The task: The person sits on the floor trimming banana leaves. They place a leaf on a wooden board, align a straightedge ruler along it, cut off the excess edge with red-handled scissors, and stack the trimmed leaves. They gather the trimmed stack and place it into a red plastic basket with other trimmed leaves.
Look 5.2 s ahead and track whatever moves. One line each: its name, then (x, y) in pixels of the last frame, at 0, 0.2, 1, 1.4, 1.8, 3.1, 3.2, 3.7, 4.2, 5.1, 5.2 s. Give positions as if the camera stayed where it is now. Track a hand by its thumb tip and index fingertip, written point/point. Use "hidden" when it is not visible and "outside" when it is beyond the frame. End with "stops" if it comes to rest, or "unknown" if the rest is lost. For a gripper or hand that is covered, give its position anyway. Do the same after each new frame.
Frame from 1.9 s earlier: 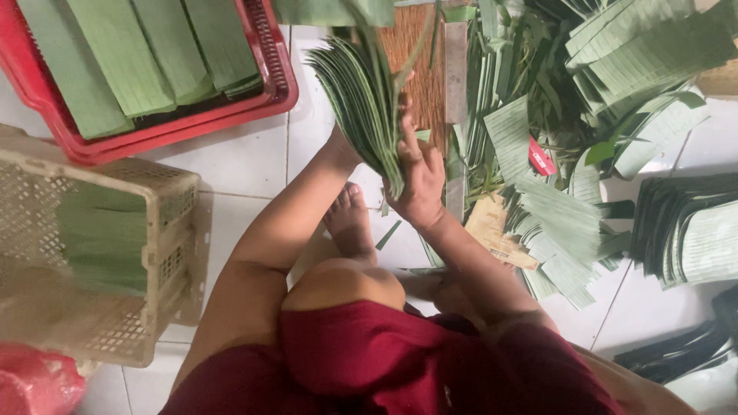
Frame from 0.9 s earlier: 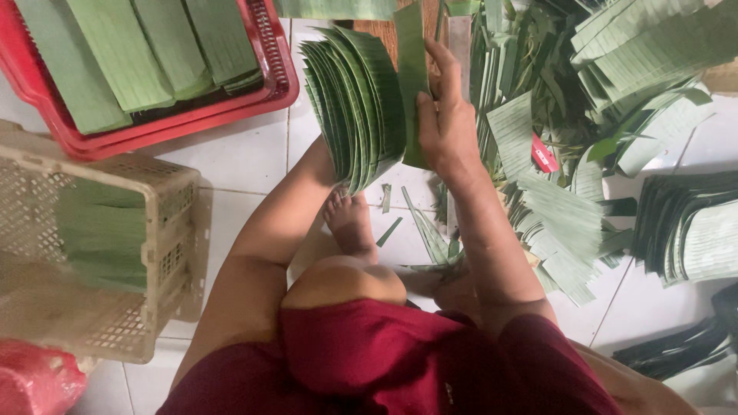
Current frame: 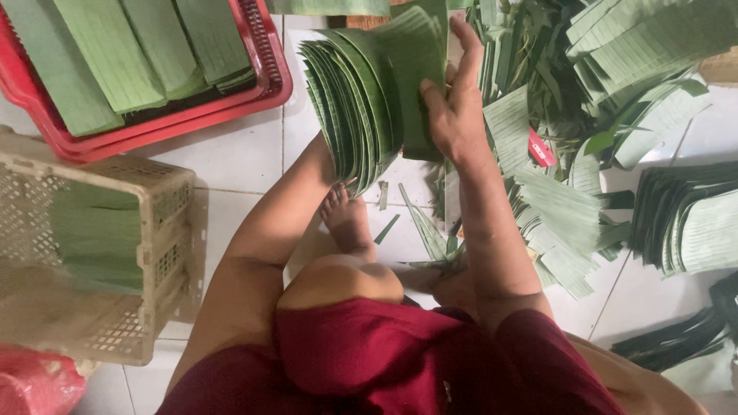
left hand: (359, 37)/(403, 37) (353, 51)/(393, 51) (344, 69)/(380, 71) (356, 70)/(393, 74) (345, 53)/(383, 51) (348, 66)/(380, 68) (350, 68)/(382, 70) (356, 72)/(387, 76) (350, 69)/(380, 70) (346, 67)/(374, 68) (346, 66)/(374, 67)
right hand: (428, 89)/(464, 21) (393, 103)/(416, 62) (524, 38)/(540, 18) (381, 100)/(400, 47) (386, 102)/(407, 43) (402, 97)/(411, 71) (421, 85)/(423, 72) (437, 79)/(439, 72) (405, 96)/(414, 48) (387, 103)/(416, 81) (408, 89)/(415, 80)

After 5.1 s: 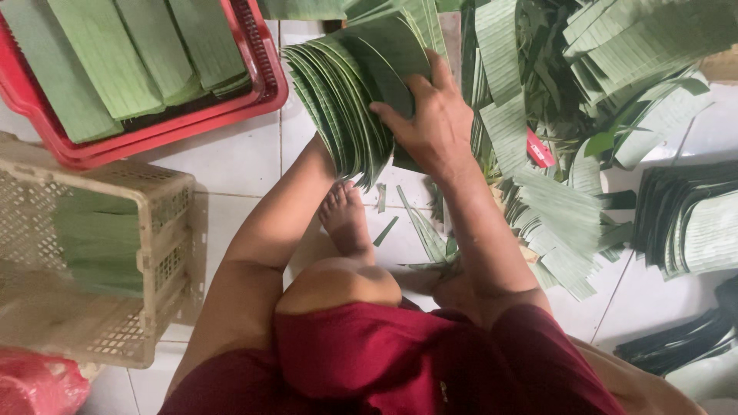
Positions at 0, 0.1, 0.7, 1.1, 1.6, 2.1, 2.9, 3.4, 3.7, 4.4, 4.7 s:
rectangular banana leaf piece: hidden (398, 83) (505, 67) (502, 56) (502, 56) (502, 56) (502, 56) hidden hidden hidden hidden
narrow banana leaf piece: hidden hidden hidden hidden hidden hidden (387, 87) (490, 61) (492, 67) stops
left hand: (342, 71)/(369, 71) (342, 70)/(370, 70) (327, 75)/(353, 75) (339, 76)/(365, 76) (344, 71)/(370, 72) (347, 73)/(371, 73) (346, 85)/(364, 89) (341, 75)/(363, 82) (336, 63)/(358, 69) (344, 80)/(362, 89) (344, 78)/(362, 87)
right hand: (382, 107)/(410, 85) (402, 93)/(409, 84) (522, 59)/(521, 60) (490, 58)/(495, 46) (424, 85)/(425, 61) (410, 89)/(420, 70) (402, 86)/(411, 76) (494, 59)/(506, 45) (370, 141)/(391, 75) (390, 105)/(401, 49) (370, 118)/(387, 63)

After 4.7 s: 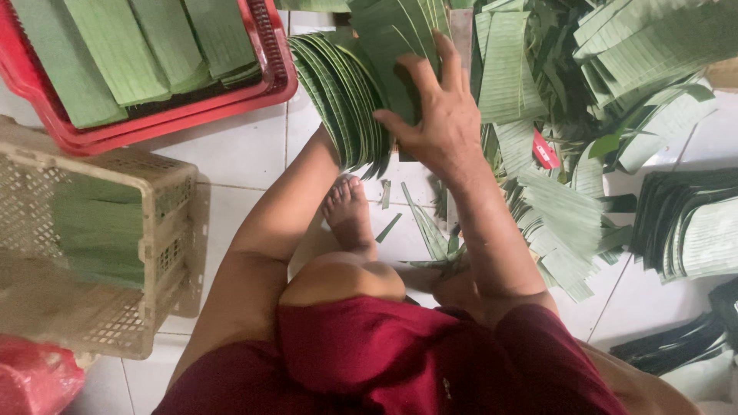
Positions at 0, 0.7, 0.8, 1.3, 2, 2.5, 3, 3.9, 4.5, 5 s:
left hand: (354, 72)/(372, 82) (354, 70)/(372, 78) (356, 72)/(373, 82) (360, 78)/(375, 89) (363, 82)/(378, 91) (368, 87)/(382, 97) (370, 86)/(383, 95) (365, 84)/(377, 89) (363, 78)/(388, 80) (371, 71)/(399, 68)
right hand: (383, 112)/(403, 56) (419, 90)/(419, 81) (424, 86)/(426, 77) (374, 111)/(422, 73) (407, 97)/(415, 91) (426, 83)/(426, 86) (416, 80)/(423, 80) (402, 80)/(408, 56) (396, 92)/(396, 68) (390, 91)/(395, 59)

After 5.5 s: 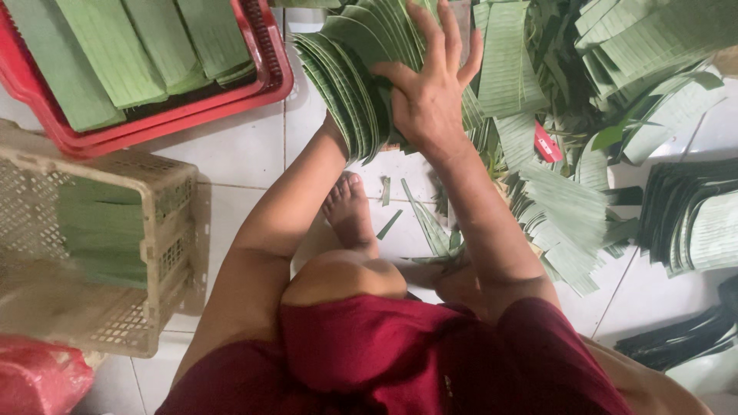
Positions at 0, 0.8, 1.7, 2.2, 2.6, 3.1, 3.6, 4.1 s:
stack of cut banana leaves: (360, 81) (368, 81) (370, 82) (369, 82) (374, 77) (372, 79) (371, 68) (371, 67)
curved banana leaf piece: hidden hidden (385, 74) (502, 52) (508, 56) hidden hidden hidden
long banana leaf piece: hidden hidden hidden hidden (377, 48) (501, 52) (506, 59) (506, 59)
left hand: (358, 62)/(393, 54) (363, 70)/(394, 65) (348, 65)/(378, 58) (341, 63)/(369, 60) (348, 61)/(381, 55) (329, 61)/(369, 58) (328, 57)/(374, 53) (333, 54)/(371, 45)
right hand: (395, 87)/(383, 72) (364, 99)/(380, 86) (396, 76)/(403, 77) (516, 50)/(530, 35) (381, 82)/(398, 36) (521, 40)/(530, 34) (354, 118)/(377, 71) (366, 101)/(384, 61)

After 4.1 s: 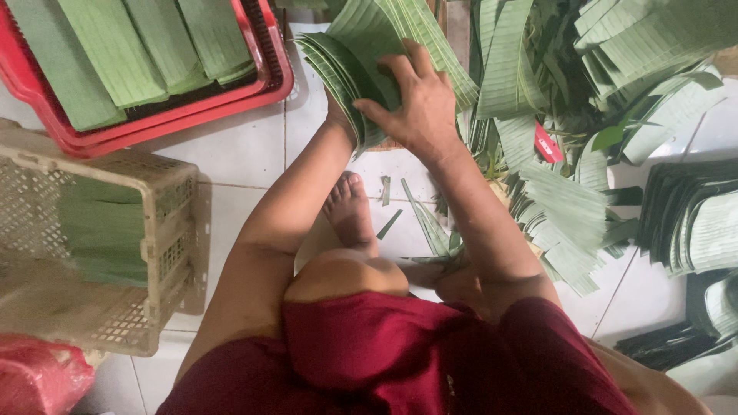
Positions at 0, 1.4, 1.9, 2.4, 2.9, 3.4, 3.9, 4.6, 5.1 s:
stack of cut banana leaves: (371, 67) (373, 69) (372, 71) (375, 76) (376, 78) (382, 78) (379, 73) (384, 63) (389, 66)
wide banana leaf piece: hidden hidden hidden (368, 91) (479, 61) (496, 53) stops
left hand: (333, 54)/(371, 45) (340, 46)/(381, 34) (354, 41)/(390, 23) (341, 46)/(376, 36) (313, 42)/(377, 24) (312, 47)/(358, 19) (311, 45)/(360, 20) (354, 52)/(354, 46) (383, 53)/(369, 38)
right hand: (365, 101)/(383, 61) (370, 99)/(388, 80) (385, 93)/(390, 79) (389, 86)/(397, 88) (494, 44)/(497, 57) (577, 40)/(584, 34) (395, 71)/(412, 25) (387, 80)/(435, 17) (385, 79)/(422, 26)

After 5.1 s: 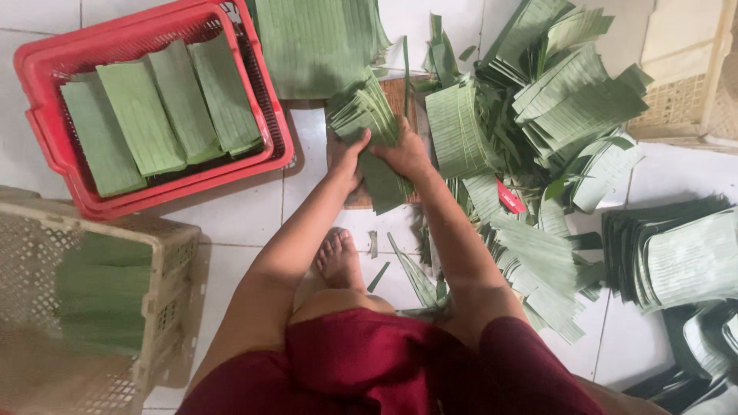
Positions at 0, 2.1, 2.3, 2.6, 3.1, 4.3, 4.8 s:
stack of cut banana leaves: (374, 141) (409, 140) stops
left hand: (368, 131)/(357, 120) (349, 221)/(334, 218) (350, 228)/(336, 224) (433, 237)/(428, 217) (412, 378)/(416, 366) unknown

